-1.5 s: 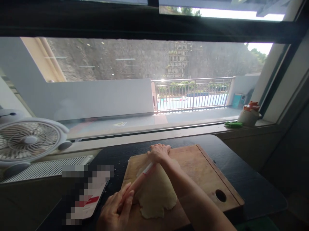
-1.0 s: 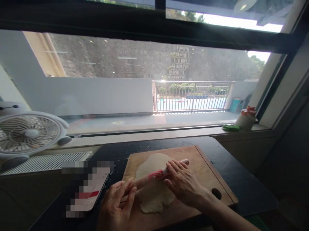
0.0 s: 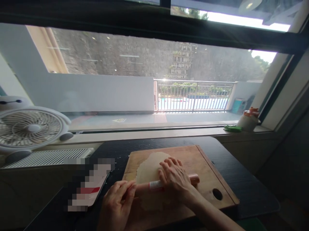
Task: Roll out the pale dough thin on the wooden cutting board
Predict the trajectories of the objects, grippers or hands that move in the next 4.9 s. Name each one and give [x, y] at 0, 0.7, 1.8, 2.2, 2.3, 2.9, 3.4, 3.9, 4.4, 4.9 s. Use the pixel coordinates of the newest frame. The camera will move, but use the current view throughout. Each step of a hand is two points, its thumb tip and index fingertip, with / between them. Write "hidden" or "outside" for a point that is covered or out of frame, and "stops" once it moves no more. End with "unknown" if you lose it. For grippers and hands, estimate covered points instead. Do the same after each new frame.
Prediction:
wooden rolling pin with red and white label: [155, 186] [156, 184] [149, 174] [151, 174] [152, 176] [149, 171] [156, 169] [156, 166] [159, 166] [160, 170]
left hand: [135, 189]/[135, 183] [136, 190]/[136, 187] [133, 189]/[134, 184] [136, 189]/[136, 183] [136, 188]/[136, 183] [134, 189]/[135, 180] [144, 165]/[144, 169] [143, 158]/[144, 157] [158, 152]/[156, 152] [157, 158]/[157, 158]
right hand: [161, 169]/[161, 165] [166, 169]/[163, 166] [155, 150]/[155, 148] [158, 157]/[156, 155] [161, 160]/[159, 160] [151, 151]/[152, 152] [166, 160]/[166, 154] [161, 167]/[161, 162] [169, 169]/[165, 162] [173, 179]/[168, 168]

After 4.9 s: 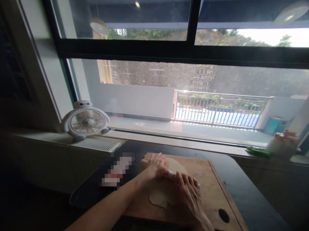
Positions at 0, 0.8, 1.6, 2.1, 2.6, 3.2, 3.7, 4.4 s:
wooden rolling pin with red and white label: [169, 173] [172, 170] [174, 164] [171, 173] [173, 164] [171, 165] [171, 161] [170, 159]
left hand: [168, 162]/[168, 163] [172, 157]/[171, 159] [177, 152]/[175, 153] [172, 166]/[171, 166] [174, 152]/[171, 155] [173, 156]/[170, 158] [173, 152]/[170, 154] [165, 149]/[162, 153]
right hand: [180, 185]/[177, 174] [182, 182]/[179, 171] [181, 167]/[185, 165] [184, 169]/[184, 171] [186, 155]/[187, 158] [183, 158]/[183, 157] [181, 154]/[182, 156] [181, 151]/[182, 154]

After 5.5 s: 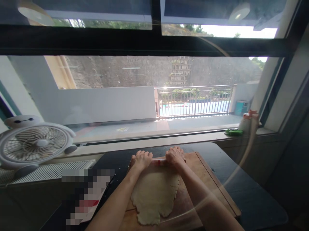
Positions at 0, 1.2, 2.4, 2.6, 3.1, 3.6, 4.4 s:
wooden rolling pin with red and white label: [157, 162] [157, 176] [157, 181] [156, 175] stops
left hand: [151, 153]/[149, 157] [147, 171]/[147, 171] [152, 169]/[150, 171] [152, 162]/[148, 164] [151, 164]/[148, 166] [150, 163]/[147, 163] [150, 164]/[147, 166]
right hand: [168, 151]/[170, 153] [169, 174]/[170, 172] [166, 168]/[168, 170] [166, 161]/[167, 163] stops

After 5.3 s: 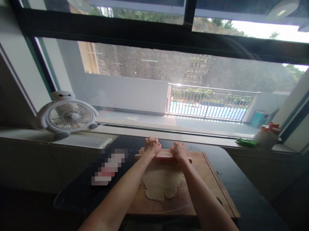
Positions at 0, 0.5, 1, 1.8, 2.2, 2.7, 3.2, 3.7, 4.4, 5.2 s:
wooden rolling pin with red and white label: [163, 159] [163, 164] [163, 159] [163, 164] [162, 159] [163, 156] [163, 157] [159, 161] [158, 167] [152, 166]
left hand: [159, 144]/[158, 144] [158, 151]/[156, 153] [159, 143]/[157, 144] [158, 154]/[156, 154] [154, 148]/[151, 148] [152, 144]/[150, 146] [153, 144]/[151, 146] [149, 157]/[151, 159] [152, 176]/[153, 168] [142, 182]/[144, 170]
right hand: [174, 147]/[174, 145] [175, 153]/[175, 156] [174, 146]/[174, 147] [175, 153]/[175, 157] [172, 146]/[172, 148] [168, 145]/[168, 145] [166, 145]/[165, 146] [168, 149]/[166, 152] [164, 151]/[161, 150] [154, 150]/[152, 148]

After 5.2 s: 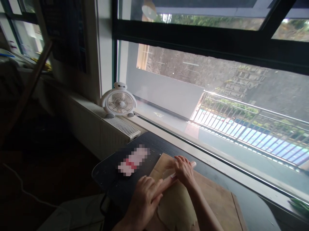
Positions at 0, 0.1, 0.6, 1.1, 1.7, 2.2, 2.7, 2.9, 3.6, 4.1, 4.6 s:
wooden rolling pin with red and white label: [171, 180] [170, 185] [153, 186] [157, 191] [155, 192] [155, 179] [167, 189] [184, 188] [188, 190] [199, 186] [193, 193]
left hand: [159, 193]/[164, 182] [152, 199]/[160, 187] [130, 210]/[132, 193] [134, 214]/[138, 197] [135, 214]/[138, 196] [136, 184]/[138, 184] [154, 175]/[150, 180] [178, 170]/[175, 169] [188, 177]/[189, 171] [210, 171]/[204, 170] [194, 181]/[195, 176]
right hand: [177, 162]/[175, 158] [180, 173]/[176, 167] [165, 156]/[166, 151] [175, 168]/[171, 164] [171, 165]/[170, 159] [171, 157]/[170, 153] [193, 203]/[188, 198] [205, 215]/[201, 204] [203, 226]/[206, 207] [219, 222]/[219, 203] [211, 229]/[210, 209]

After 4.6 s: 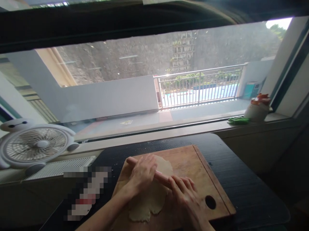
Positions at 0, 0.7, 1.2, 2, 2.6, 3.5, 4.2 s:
wooden rolling pin with red and white label: [156, 175] [161, 166] [160, 167] [153, 177] [153, 175] [153, 176] [153, 174]
left hand: [156, 164]/[159, 158] [163, 152]/[163, 151] [162, 153]/[160, 148] [151, 165]/[153, 159] [155, 160]/[156, 156] [156, 156]/[156, 157] [156, 153]/[155, 155]
right hand: [175, 191]/[169, 177] [174, 183]/[169, 169] [177, 177]/[172, 170] [172, 191]/[167, 182] [171, 193]/[163, 182] [175, 193]/[167, 184] [174, 184]/[170, 181]

